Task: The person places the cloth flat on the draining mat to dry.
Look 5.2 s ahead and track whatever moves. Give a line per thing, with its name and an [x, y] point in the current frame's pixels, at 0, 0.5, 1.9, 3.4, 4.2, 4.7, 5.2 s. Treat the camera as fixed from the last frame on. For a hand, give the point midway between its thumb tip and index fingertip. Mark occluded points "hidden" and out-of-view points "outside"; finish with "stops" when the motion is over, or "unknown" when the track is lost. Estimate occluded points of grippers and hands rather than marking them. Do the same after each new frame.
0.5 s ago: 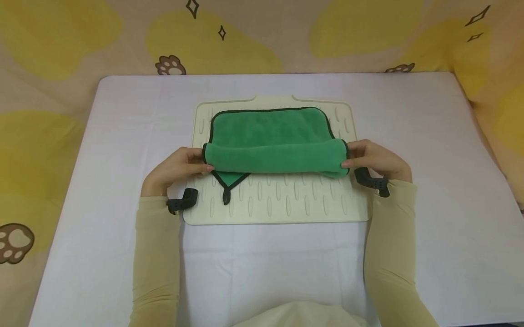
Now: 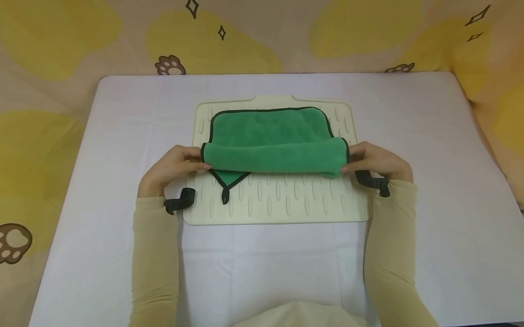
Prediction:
green cloth with black trim: [273, 147] [273, 147] [275, 153] [276, 159] stops
left hand: [208, 166] [206, 168] [207, 183] [208, 190] [204, 189] [212, 189] [212, 191]
right hand: [338, 171] [338, 165] [340, 186] [339, 194] [343, 195] [341, 193] [341, 198]

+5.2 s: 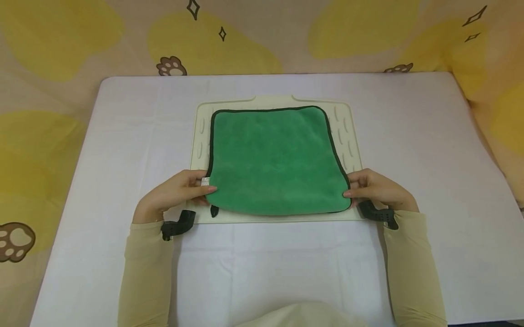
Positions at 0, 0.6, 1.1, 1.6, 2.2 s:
left hand: [213, 190] [208, 194] [205, 192] [211, 137] [208, 123]
right hand: [341, 196] [337, 197] [337, 178] [323, 125] [328, 116]

